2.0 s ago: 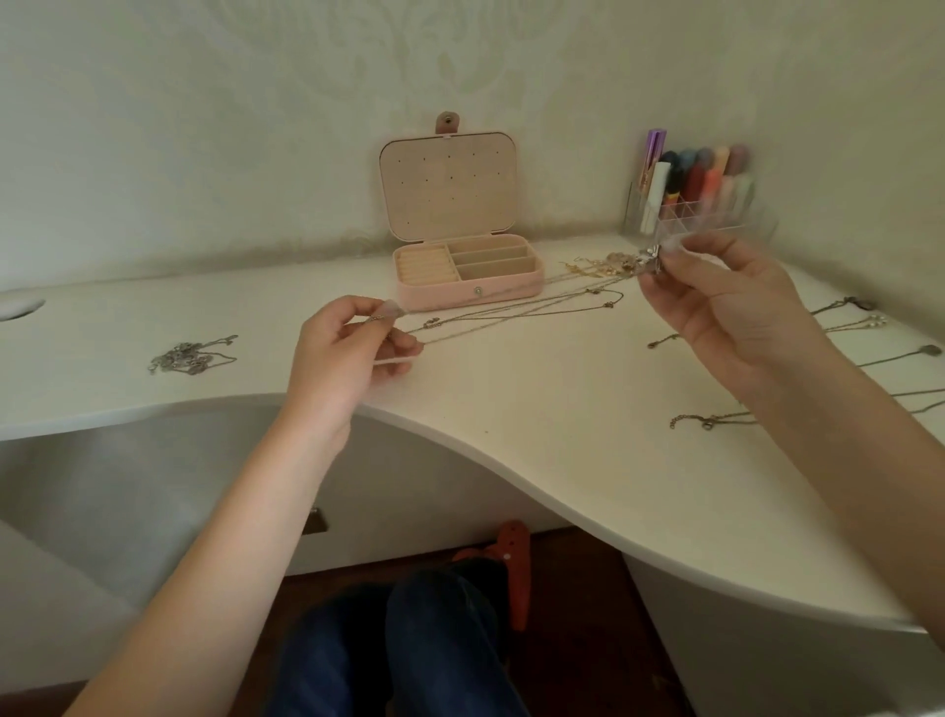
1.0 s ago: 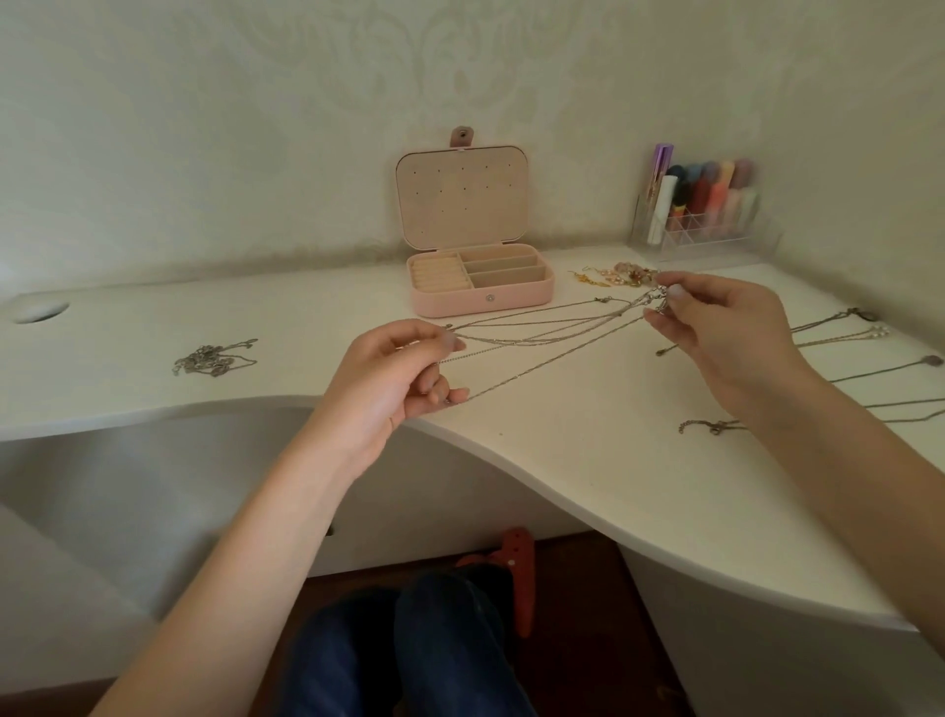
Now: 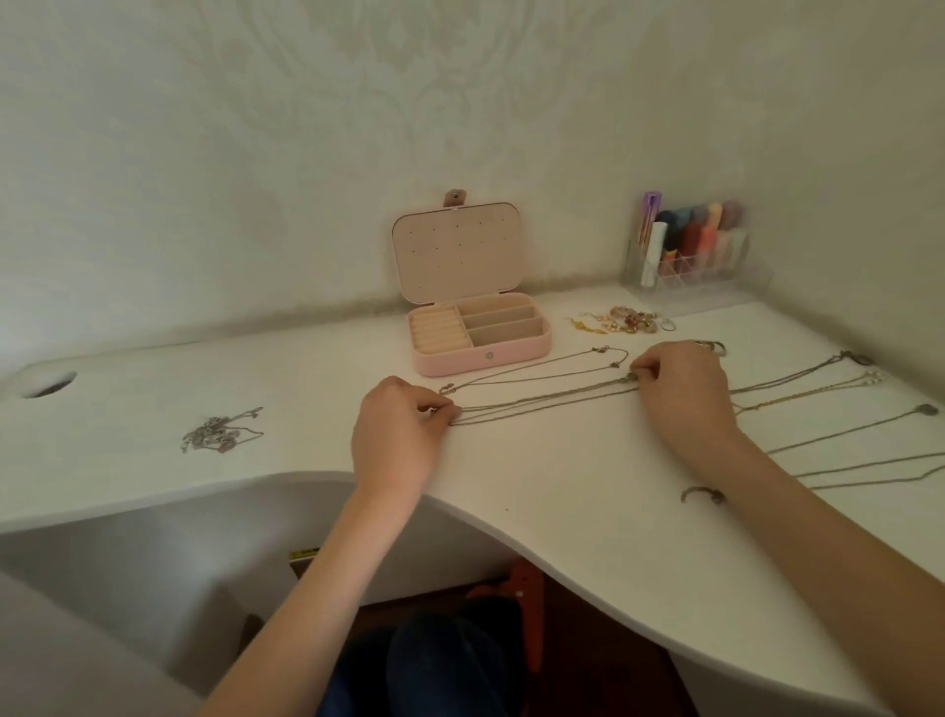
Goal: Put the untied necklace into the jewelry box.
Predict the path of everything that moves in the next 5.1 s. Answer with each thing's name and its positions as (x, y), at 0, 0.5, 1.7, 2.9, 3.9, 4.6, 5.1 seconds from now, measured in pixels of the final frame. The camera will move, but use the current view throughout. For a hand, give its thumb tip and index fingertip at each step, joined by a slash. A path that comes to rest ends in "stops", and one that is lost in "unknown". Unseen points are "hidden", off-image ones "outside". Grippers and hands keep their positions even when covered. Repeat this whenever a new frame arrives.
long silver necklace with oval pendant: (223, 432) (223, 432) (243, 366) (418, 324) (304, 358) (446, 359) (541, 438)
left hand: (455, 398)/(452, 395) (342, 404)/(357, 386) (181, 358)/(180, 373) (201, 387)/(205, 375) (294, 314)/(299, 313) (356, 410)/(365, 408) (412, 437)/(434, 438)
right hand: (649, 366)/(634, 361) (479, 350)/(454, 343) (312, 318)/(311, 325) (404, 239)/(406, 239) (305, 288)/(299, 281) (572, 299)/(569, 294) (661, 417)/(659, 409)

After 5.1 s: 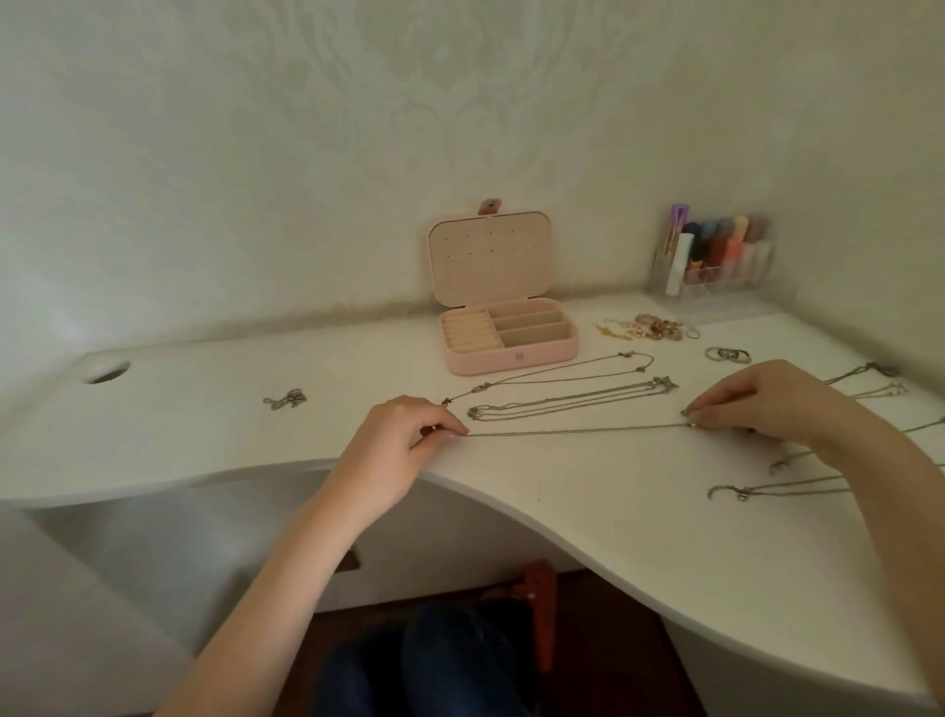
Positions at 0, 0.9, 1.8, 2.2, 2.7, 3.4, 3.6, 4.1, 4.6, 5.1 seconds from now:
silver twisted chain necklace: (286, 399) (286, 399) (313, 399) (315, 395) (309, 404) (294, 414) (312, 391) (335, 358) (472, 391) (583, 457)
left hand: (448, 430)/(469, 432) (394, 434)/(434, 424) (297, 388)/(304, 396) (265, 362)/(286, 371) (243, 370)/(242, 378) (295, 376)/(287, 360) (298, 386)/(279, 351) (245, 360)/(260, 373) (394, 419)/(399, 413) (494, 449)/(499, 448)
right hand: (688, 420)/(686, 412) (627, 392)/(606, 399) (327, 397)/(317, 386) (329, 362)/(321, 367) (361, 338)/(352, 341) (319, 354)/(323, 363) (345, 309)/(351, 312) (409, 299)/(416, 292) (557, 342)/(549, 337) (702, 458)/(673, 456)

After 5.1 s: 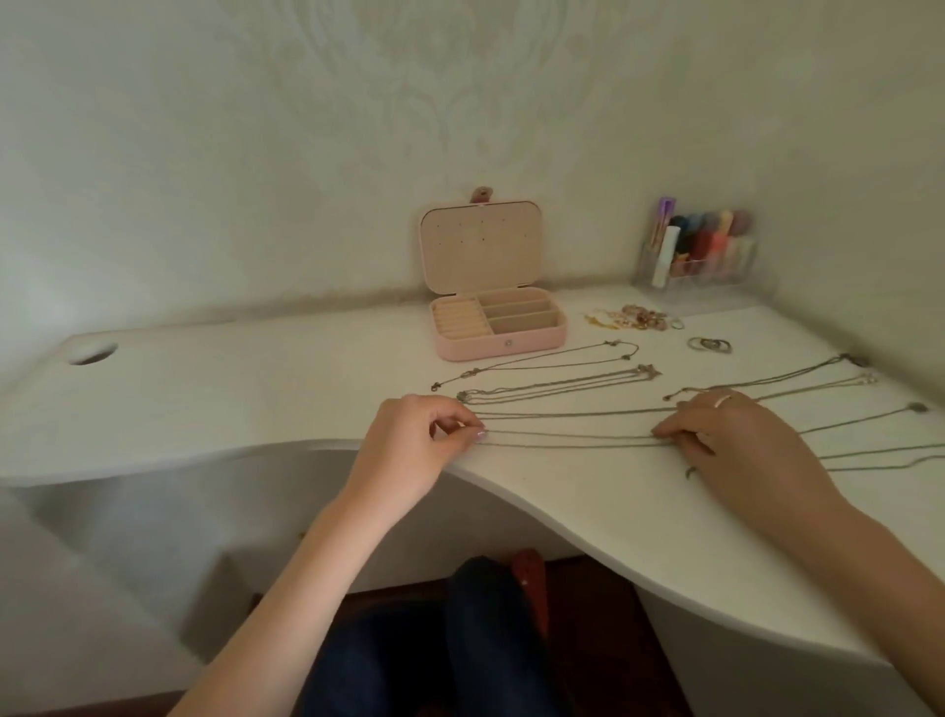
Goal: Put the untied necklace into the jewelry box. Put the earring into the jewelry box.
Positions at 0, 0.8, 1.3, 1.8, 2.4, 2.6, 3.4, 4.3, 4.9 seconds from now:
thin rose-gold necklace with small charms: (539, 361) (539, 361) (539, 361) (539, 361) (539, 361) (539, 361) (539, 347) (529, 299) (558, 246)
left hand: (483, 430)/(487, 429) (509, 452)/(524, 435) (509, 440)/(526, 441) (515, 425)/(526, 438) (442, 273)/(438, 257) (435, 267)/(415, 256) (443, 292)/(431, 269) (550, 268)/(568, 290) (525, 282)/(539, 288)
right hand: (682, 441)/(655, 439) (673, 441)/(636, 428) (683, 452)/(651, 435) (683, 445)/(651, 431) (678, 321)/(670, 310) (667, 309)/(661, 300) (620, 305)/(619, 311) (591, 251)/(567, 255) (636, 205)/(619, 219)

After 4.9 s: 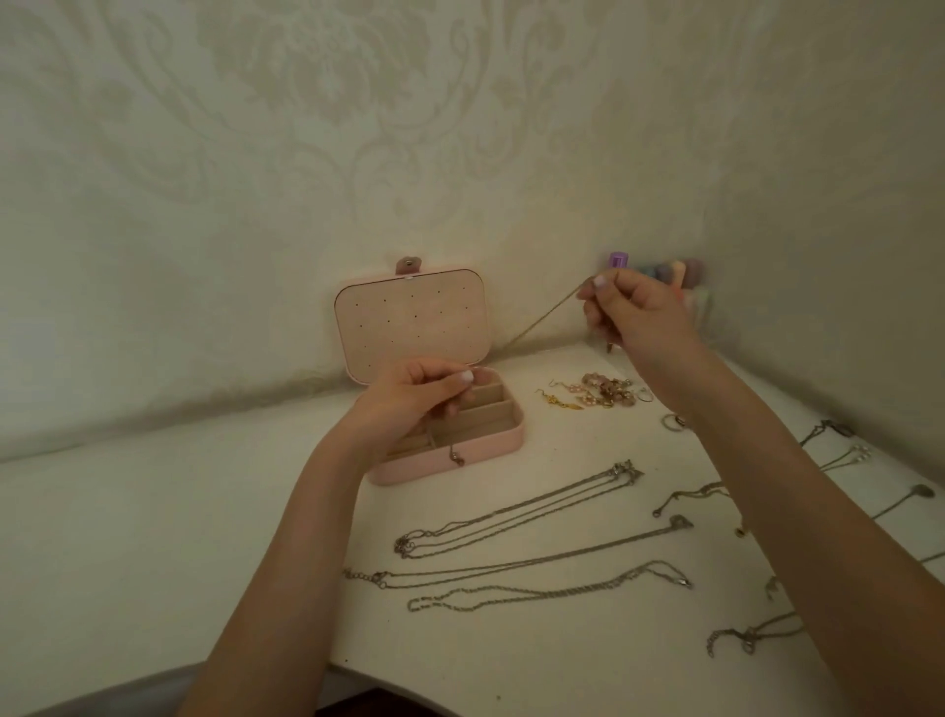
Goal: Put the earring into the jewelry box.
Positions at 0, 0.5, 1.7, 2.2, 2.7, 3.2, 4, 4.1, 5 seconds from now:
silver necklace with star pendant: (517, 512) (517, 512) (517, 512) (512, 512) (489, 477) (522, 357) (483, 384) (483, 393) (483, 428)
thin rose-gold necklace with small charms: (509, 344) (498, 349) (478, 425) (484, 431) hidden hidden hidden hidden hidden
left hand: (470, 376)/(488, 384) (456, 351)/(466, 350) (456, 409)/(477, 409) (444, 380)/(458, 391) (515, 392)/(529, 370) (487, 396)/(502, 399) (479, 391)/(484, 386) (477, 397)/(486, 373) (465, 426)/(477, 424)
right hand: (594, 278)/(578, 297) (572, 283)/(556, 302) (497, 404)/(486, 391) (610, 489)/(614, 467) (516, 368)/(511, 355) (582, 269)/(566, 273) (500, 313)/(483, 316) (490, 323)/(473, 325) (497, 395)/(501, 388)

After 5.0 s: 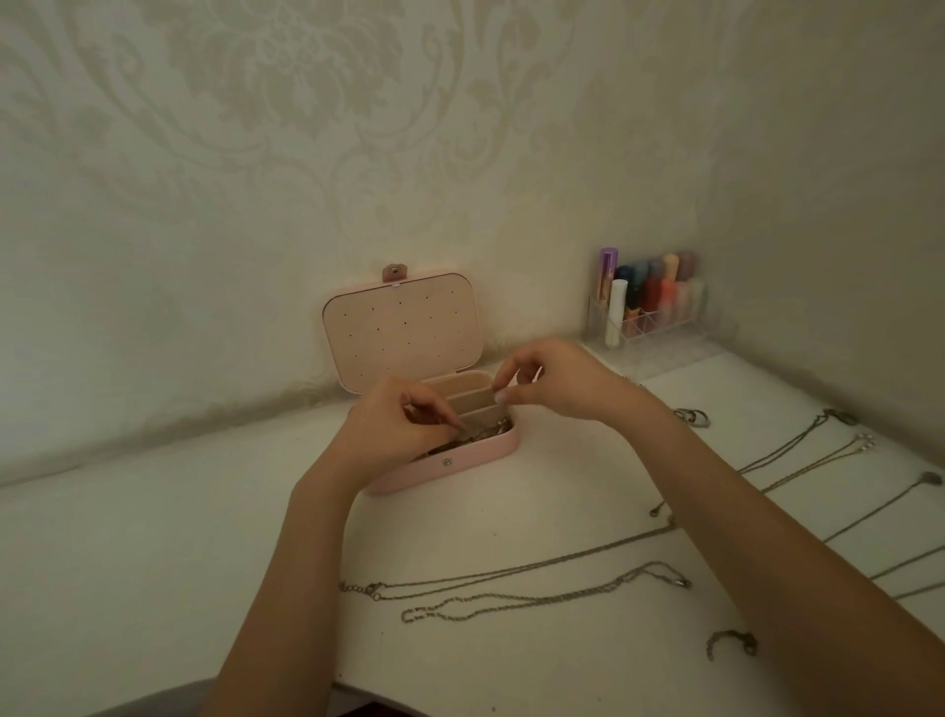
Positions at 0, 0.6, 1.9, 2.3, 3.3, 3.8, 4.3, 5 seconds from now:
long silver necklace with oval pendant: (524, 566) (519, 565) (514, 389) (467, 360) (451, 377) (471, 435) (471, 435) hidden
left hand: (457, 431)/(468, 429) (468, 463)/(472, 469) (453, 453)/(460, 464) (441, 354)/(451, 356) (473, 401)/(473, 367) (435, 411)/(437, 409) (443, 428)/(447, 424) (523, 504)/(533, 513)
right hand: (489, 399)/(493, 391) (632, 577)/(631, 538) (600, 270)/(600, 281) (491, 256)/(490, 265) (444, 310)/(448, 319) (501, 385)/(505, 388) (501, 392)/(496, 395) (633, 589)/(646, 564)

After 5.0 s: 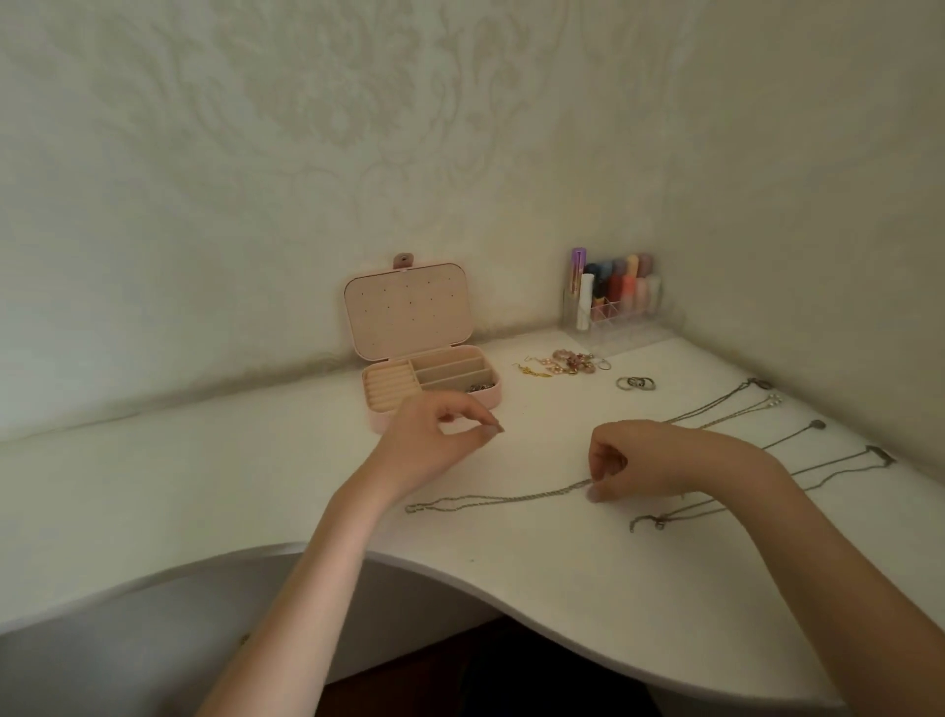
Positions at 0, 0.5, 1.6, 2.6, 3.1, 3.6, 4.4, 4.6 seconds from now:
silver twisted chain necklace: (517, 497) (564, 427) (440, 351) (458, 387) hidden hidden hidden hidden
dark bronze necklace with ring pendant: (704, 408) (704, 408) (704, 408) (704, 408) (704, 408) (714, 398) (645, 373) (637, 366)
left hand: (498, 425)/(505, 429) (562, 435)/(567, 414) (437, 377)/(444, 375) (438, 381)/(443, 383) (559, 397)/(574, 379) (682, 402)/(702, 392) (645, 357)/(654, 368) (633, 343)/(643, 356)
right hand: (580, 492)/(591, 476) (580, 390)/(580, 396) (442, 307)/(434, 300) (469, 378)/(470, 371) (674, 358)/(653, 353) (763, 380)/(740, 375) (672, 332)/(664, 306) (667, 343)/(644, 330)

